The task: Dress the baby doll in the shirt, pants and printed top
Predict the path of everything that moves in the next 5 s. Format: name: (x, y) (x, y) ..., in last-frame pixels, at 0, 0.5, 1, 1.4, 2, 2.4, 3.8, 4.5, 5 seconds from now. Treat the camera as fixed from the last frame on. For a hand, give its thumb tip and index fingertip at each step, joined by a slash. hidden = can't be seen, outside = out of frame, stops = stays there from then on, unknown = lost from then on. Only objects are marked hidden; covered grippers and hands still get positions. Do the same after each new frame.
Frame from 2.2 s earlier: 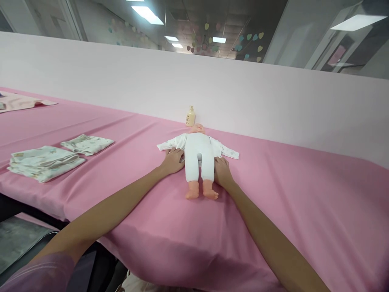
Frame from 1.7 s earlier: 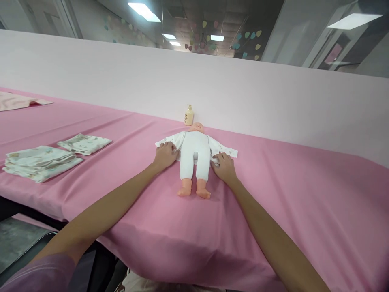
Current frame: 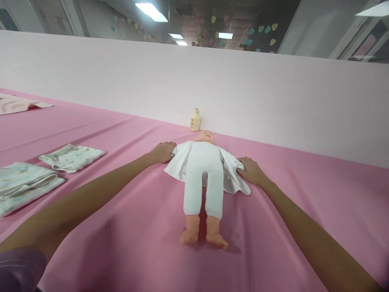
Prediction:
white baby shirt: (230, 172) (231, 172) (231, 172) (182, 157) (181, 157) (182, 157) (230, 177) stops
left hand: (177, 154)/(176, 150) (174, 150)/(171, 146) (159, 150)/(159, 141) (176, 160)/(171, 161) (176, 152)/(170, 160) unknown
right hand: (237, 167)/(235, 163) (242, 167)/(239, 165) (241, 168)/(239, 157) (192, 143)/(187, 139) (183, 143)/(183, 145) (185, 138)/(184, 138) (225, 150)/(224, 156) (214, 146)/(217, 152) unknown

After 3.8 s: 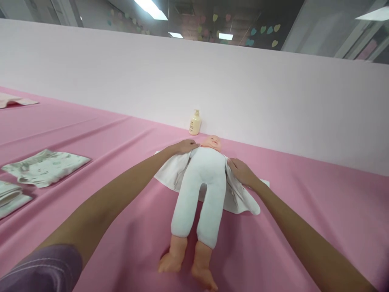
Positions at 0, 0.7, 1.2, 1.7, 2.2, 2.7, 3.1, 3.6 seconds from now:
left hand: (201, 144)/(196, 149) (204, 150)/(200, 152) (201, 156)/(199, 155) (202, 144)/(197, 146) (182, 159)/(184, 156) (177, 199)/(175, 197) (202, 169)/(201, 168) (240, 167)/(239, 169)
right hand: (229, 158)/(227, 165) (216, 153)/(219, 159) unknown

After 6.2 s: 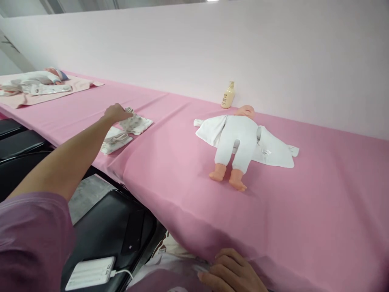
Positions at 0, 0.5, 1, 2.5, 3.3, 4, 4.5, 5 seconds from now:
printed baby pants: (136, 123) (229, 116) (301, 130) (272, 138) (274, 126) (296, 123) (344, 150) (278, 143)
left hand: (142, 110)/(128, 113) (240, 93)/(230, 82) (373, 55)/(322, 90) (343, 117)/(338, 74) (366, 67)/(317, 56) (387, 73)/(311, 78) unknown

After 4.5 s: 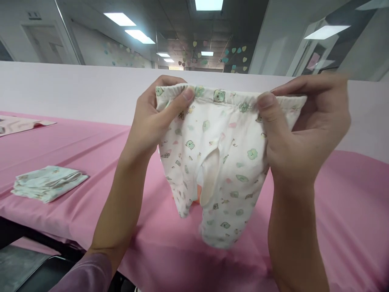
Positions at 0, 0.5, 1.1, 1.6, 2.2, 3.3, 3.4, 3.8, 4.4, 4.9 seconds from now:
printed baby pants: (216, 154) (207, 156) (197, 160) (196, 160) (200, 172) (207, 157) (204, 161) (211, 148) (216, 147) (204, 163)
left hand: (197, 87)/(189, 95) (197, 114)/(192, 112) (208, 119)/(204, 118) (209, 111)/(201, 111) (203, 106)/(203, 120) (203, 140)/(202, 132) (203, 130)/(201, 125) (198, 151)/(197, 143) (198, 154)/(201, 141) (194, 176)/(196, 169)
right hand: (270, 93)/(270, 95) (231, 117)/(235, 116) (210, 133)/(218, 129) (206, 153)/(220, 155) (209, 156)/(203, 161) (205, 147)/(196, 135) (202, 170)/(190, 156) (211, 140)/(204, 133) (222, 138)/(211, 146) (201, 171)/(192, 152)

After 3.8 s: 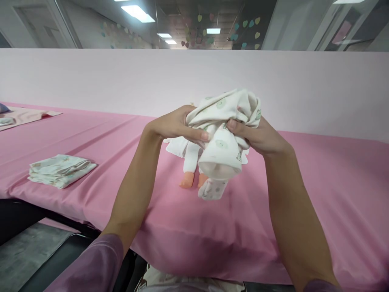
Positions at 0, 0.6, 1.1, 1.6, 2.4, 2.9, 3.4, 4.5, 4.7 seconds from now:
printed baby pants: (223, 134) (228, 133) (213, 151) (196, 185) (197, 186) (203, 175) (204, 180) (205, 184) (205, 180)
left hand: (209, 138)/(206, 129) (209, 141)/(211, 127) (203, 165)/(204, 157) (188, 176)/(191, 175) (185, 172)/(188, 174) (186, 156)/(188, 156) (182, 156)/(188, 157) (205, 175)/(206, 172) (207, 164)/(208, 163)
right hand: (224, 124)/(214, 118) (237, 122)/(222, 133) (211, 160)/(200, 140) (195, 173)/(195, 173) (188, 177)/(195, 164) (198, 162)/(199, 159) (208, 164)/(207, 167) (214, 171)/(214, 169) (212, 177)/(208, 170)

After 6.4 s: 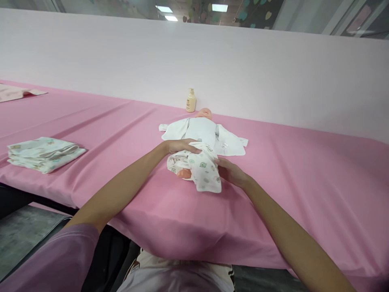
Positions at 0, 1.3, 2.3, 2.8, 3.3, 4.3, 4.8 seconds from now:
printed baby pants: (199, 165) (200, 168) (201, 165) (199, 165) (198, 167) (209, 180) (206, 178)
left hand: (202, 153)/(207, 152) (202, 160)/(205, 158) (194, 169)/(198, 166) (203, 164)/(205, 165) (203, 162)/(204, 165) (202, 176)/(202, 170) (199, 179)/(202, 166)
right hand: (213, 157)/(203, 161) (209, 169)/(203, 169) (218, 163)/(207, 169) (213, 157)/(204, 154) (205, 158)/(200, 156) (217, 181)/(223, 187) (215, 177)/(215, 174)

